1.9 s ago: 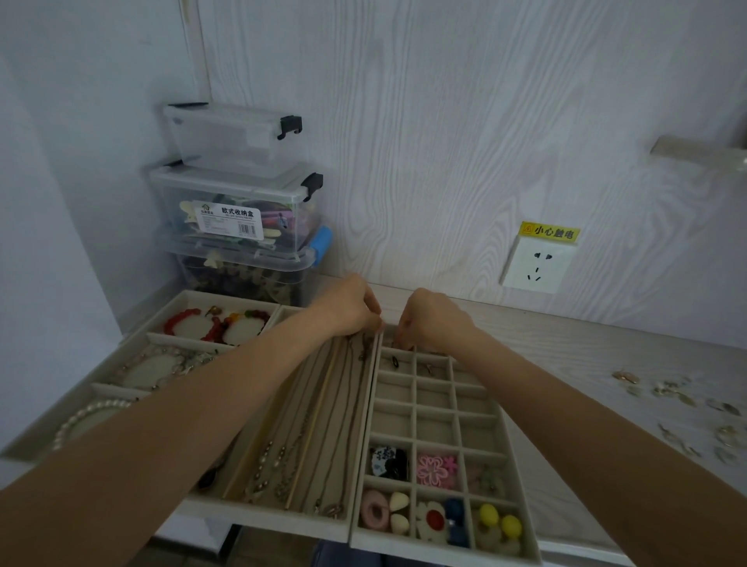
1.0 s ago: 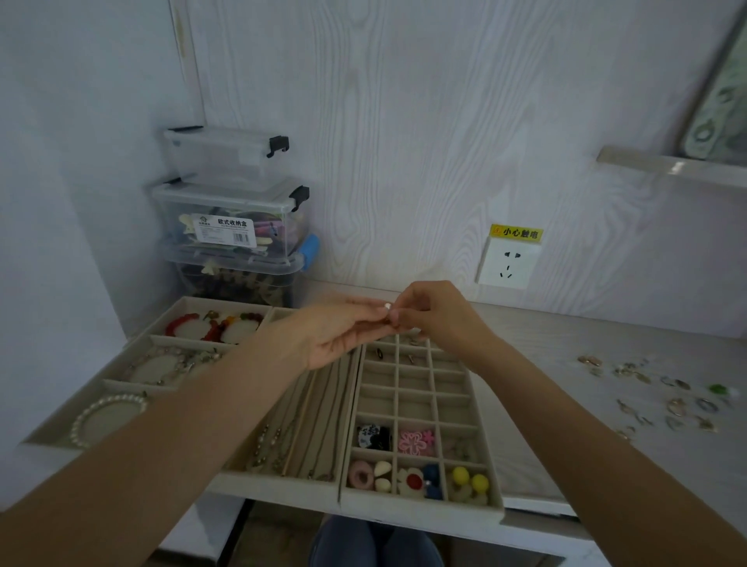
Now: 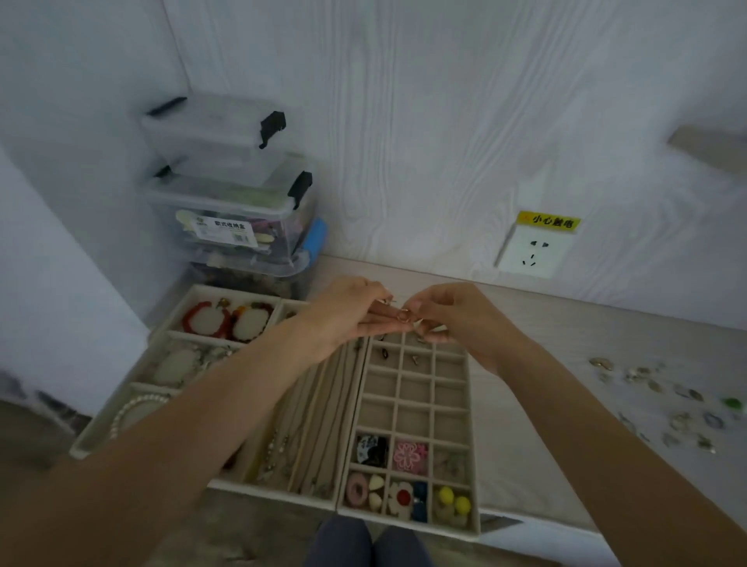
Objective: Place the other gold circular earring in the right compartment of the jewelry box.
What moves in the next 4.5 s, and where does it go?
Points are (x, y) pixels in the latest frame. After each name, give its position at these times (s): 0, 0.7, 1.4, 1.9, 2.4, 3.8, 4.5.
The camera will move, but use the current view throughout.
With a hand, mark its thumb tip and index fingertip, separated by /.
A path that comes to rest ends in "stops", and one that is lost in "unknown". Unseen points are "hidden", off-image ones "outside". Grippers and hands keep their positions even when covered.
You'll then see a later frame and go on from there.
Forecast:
gold ring earring with dark stone: (416, 324) (462, 330) (454, 344) (447, 348) (447, 350) (449, 344) hidden
gold circular earring with pearl: (390, 298) (396, 291) (393, 327) (391, 325) (391, 324) (392, 327) (437, 302)
left hand: (391, 294)/(396, 303) (397, 287)/(396, 300) (390, 328)/(384, 332) (385, 326)/(382, 325) (389, 320)/(381, 324) (391, 320)/(383, 321) (439, 307)/(435, 309)
right hand: (412, 308)/(405, 313) (471, 325)/(462, 328) (465, 336)/(455, 346) (466, 335)/(465, 341) (468, 337)/(467, 346) (466, 333)/(464, 340) (439, 306)/(436, 306)

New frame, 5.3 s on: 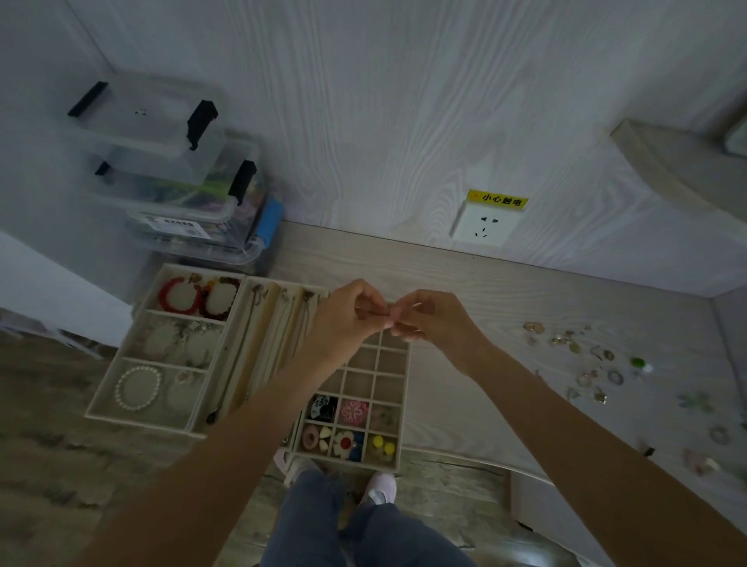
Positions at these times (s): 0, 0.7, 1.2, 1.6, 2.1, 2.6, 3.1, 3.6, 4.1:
gold circular earring with pearl: (381, 311) (387, 326) (394, 326) (399, 329) (395, 324) (392, 336) (389, 337) (397, 337) (396, 337)
left hand: (397, 321)/(386, 308) (392, 327)/(389, 316) (398, 328)/(399, 323) (403, 338)/(395, 331) (390, 321)/(396, 315) (387, 329)/(389, 327) (376, 333)/(385, 312) (384, 351)/(390, 309) (386, 351)/(390, 310)
right hand: (394, 316)/(394, 315) (392, 334)/(388, 324) (397, 331)/(399, 332) (408, 322)/(402, 328) (397, 329)/(403, 321) (399, 318)/(398, 308) (392, 334)/(394, 338) (399, 325)/(392, 318) (399, 328)/(400, 328)

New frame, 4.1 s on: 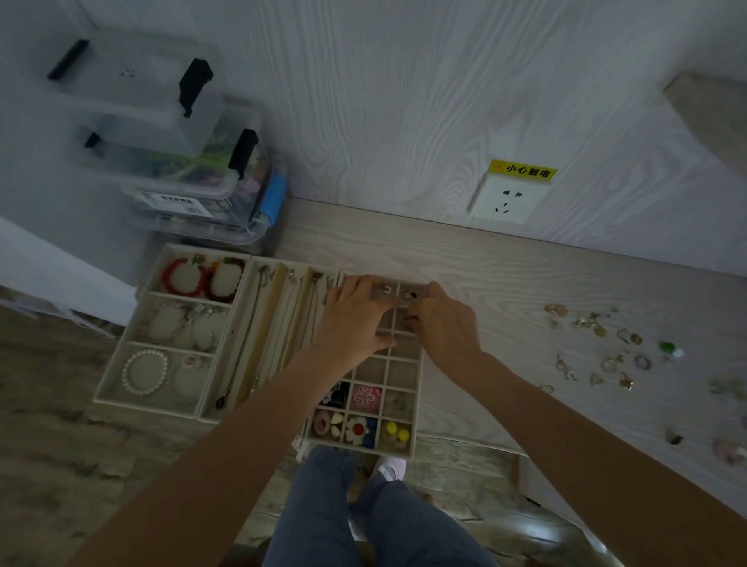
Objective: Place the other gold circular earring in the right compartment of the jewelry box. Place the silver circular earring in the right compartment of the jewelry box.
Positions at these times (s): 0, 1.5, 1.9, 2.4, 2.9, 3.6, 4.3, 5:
gold circular earring: hidden hidden hidden (585, 323) (589, 325) (594, 327) (560, 300) (423, 307)
left hand: (399, 336)/(403, 293) (413, 315)/(397, 300) (411, 313)/(402, 310) (411, 310)/(413, 298) (520, 304)/(532, 293) (548, 324)/(567, 308) (545, 296)/(546, 292) (413, 296)/(414, 287)
right hand: (412, 311)/(413, 310) (422, 312)/(422, 312) (423, 310)/(423, 311) (427, 306)/(420, 302) (567, 327)/(560, 297) (593, 324)/(587, 325) (540, 300)/(546, 299) (419, 299)/(423, 300)

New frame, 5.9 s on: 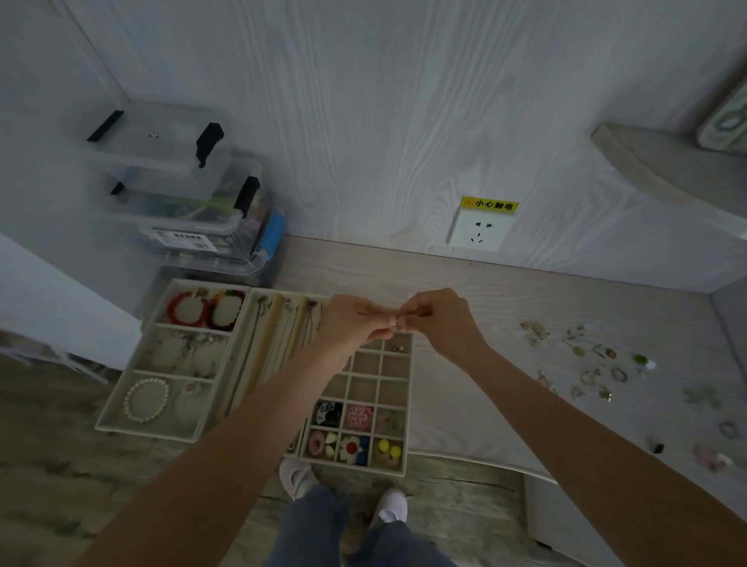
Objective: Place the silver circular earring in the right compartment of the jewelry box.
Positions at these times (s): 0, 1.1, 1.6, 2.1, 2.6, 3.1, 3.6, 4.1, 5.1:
gold circular earring: (396, 320) (401, 336) stops
silver circular earring: hidden hidden (532, 340) (532, 340) (532, 340) (532, 340) (532, 340) (532, 340) (510, 332)
silver circular earring: hidden hidden (542, 334) (542, 334) (542, 334) (542, 334) (545, 342) (548, 349) (550, 351)
left hand: (394, 321)/(393, 316) (391, 328)/(395, 336) (386, 341)/(393, 334) (384, 346)/(396, 329) (384, 351)/(390, 337) (418, 323)/(418, 310) (527, 336)/(548, 313) (510, 334)/(518, 332) (506, 333)/(516, 329)
right hand: (397, 319)/(396, 316) (414, 329)/(413, 323) (422, 362)/(416, 348) (417, 347)/(411, 344) (413, 340)/(410, 340) (440, 327)/(434, 319) (552, 344)/(534, 316) (552, 348)/(549, 349) (541, 336)/(536, 331)

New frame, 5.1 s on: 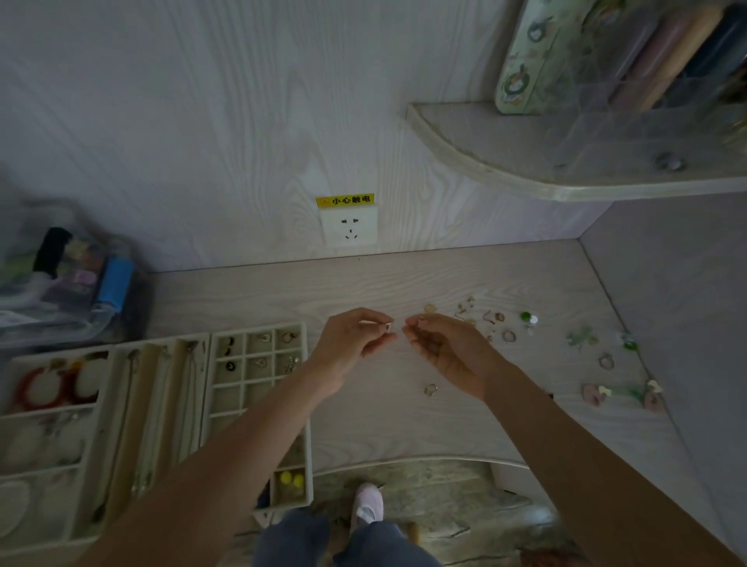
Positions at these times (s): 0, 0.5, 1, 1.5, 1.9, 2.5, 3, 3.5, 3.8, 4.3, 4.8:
silver circular earring: (389, 327) (290, 358) (232, 374) (237, 370) (255, 363) (243, 365) (248, 363) (257, 367) stops
silver circular earring: (423, 340) (327, 366) hidden hidden hidden (263, 359) (263, 354) hidden hidden hidden (234, 368)
left hand: (384, 330)/(392, 323) (287, 366)/(288, 354) (230, 379)/(219, 370) (242, 379)/(231, 365) (210, 376)/(220, 362) (235, 361)/(242, 365) (233, 368)/(245, 365) (211, 369)/(231, 348) (209, 379)/(237, 346) (218, 385)/(240, 345) (241, 358)/(252, 347)
right hand: (416, 325)/(408, 322) (325, 361)/(304, 352) (234, 376)/(238, 372) (236, 375)/(240, 369) (249, 362)/(250, 360) (240, 365)/(241, 363) (251, 365)/(248, 363) (259, 365)/(257, 369) (251, 366)/(250, 367) (273, 348)/(265, 345) (241, 381)/(247, 331)

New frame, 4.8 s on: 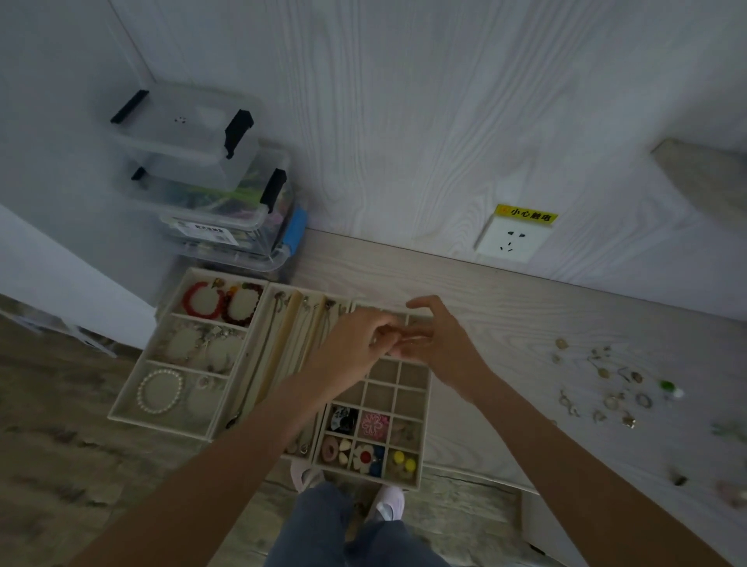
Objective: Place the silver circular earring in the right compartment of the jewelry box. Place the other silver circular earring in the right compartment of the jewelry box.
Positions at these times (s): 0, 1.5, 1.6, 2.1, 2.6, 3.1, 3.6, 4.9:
silver circular earring: (394, 340) (388, 344) (372, 353) (352, 363) (357, 361) (356, 361) (357, 359) hidden
left hand: (401, 333)/(409, 325) (339, 380)/(349, 301) (341, 384)/(352, 306) (340, 384)/(352, 307) (339, 386)/(352, 308) (340, 386)/(353, 308) (337, 386)/(352, 307) (444, 332)/(453, 319)
right hand: (392, 353)/(405, 309) (384, 348)/(389, 339) (372, 355)/(374, 350) (348, 361)/(354, 351) (358, 354)/(364, 351) (354, 356)/(366, 350) (359, 360)/(364, 357) (469, 343)/(469, 339)

